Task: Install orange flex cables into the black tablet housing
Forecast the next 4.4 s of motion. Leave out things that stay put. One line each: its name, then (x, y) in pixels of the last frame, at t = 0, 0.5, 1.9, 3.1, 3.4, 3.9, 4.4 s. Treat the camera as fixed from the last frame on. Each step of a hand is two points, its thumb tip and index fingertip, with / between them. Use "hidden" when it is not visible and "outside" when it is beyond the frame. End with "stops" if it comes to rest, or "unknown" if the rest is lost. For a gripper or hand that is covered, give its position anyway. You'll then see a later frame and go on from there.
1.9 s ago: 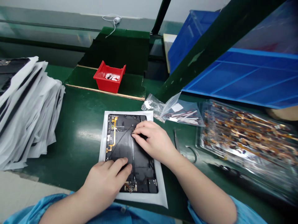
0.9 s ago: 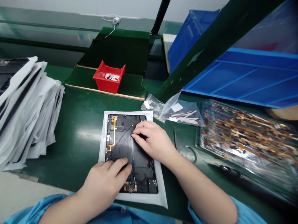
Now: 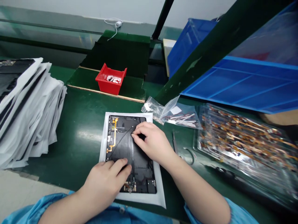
right hand: (135, 134)/(135, 136) (135, 132)/(134, 134) (137, 150)/(132, 144) (139, 171)/(131, 163) (140, 176)/(132, 167) (139, 182)/(132, 169) (141, 194)/(133, 181)

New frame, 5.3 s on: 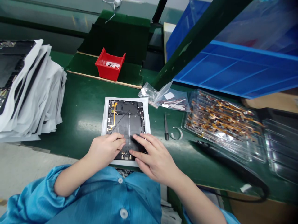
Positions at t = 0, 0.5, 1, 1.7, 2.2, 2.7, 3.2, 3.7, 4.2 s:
right hand: (138, 157)/(131, 152) (135, 151)/(130, 148) (133, 145)/(129, 142) (132, 119)/(128, 116) (133, 129)/(128, 126) (136, 156)/(129, 151) (137, 154)/(130, 151) (136, 155)/(130, 152) (135, 149)/(129, 144)

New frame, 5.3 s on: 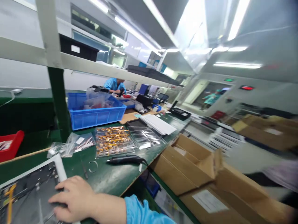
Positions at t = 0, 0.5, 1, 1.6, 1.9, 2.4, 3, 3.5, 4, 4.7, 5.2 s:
thin orange flex cable: hidden hidden hidden outside outside (44, 223) outside outside outside outside outside

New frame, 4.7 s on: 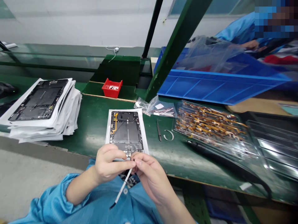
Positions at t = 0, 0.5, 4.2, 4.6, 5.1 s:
thin orange flex cable: (124, 185) (131, 152) (147, 124) (148, 129) (148, 130)
left hand: (128, 164)/(134, 163) (126, 153)/(130, 149) (108, 135)/(106, 135) (109, 140)/(110, 136) (108, 142)/(111, 136)
right hand: (135, 159)/(133, 166) (134, 153)/(133, 159) (146, 133)/(142, 134) (145, 136)/(144, 137) (145, 137)/(146, 137)

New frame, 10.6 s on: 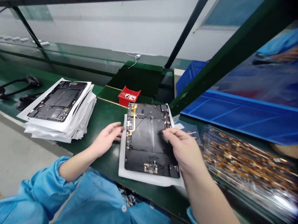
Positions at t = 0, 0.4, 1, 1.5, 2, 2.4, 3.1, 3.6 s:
black tablet housing on white foam sheet: (150, 139) (166, 132) (167, 134) (165, 138) stops
thin orange flex cable: (165, 126) (184, 123) (186, 124) (183, 127) stops
left hand: (122, 129)/(122, 125) (144, 128)/(141, 115) (145, 134)/(139, 122) (143, 140)/(141, 125) (143, 141)/(142, 126) (143, 141)/(143, 127) (144, 138)/(142, 125) (143, 136)/(142, 122)
right hand: (162, 132)/(162, 134) (181, 128)/(180, 130) (180, 131)/(182, 132) (177, 131)/(179, 134) stops

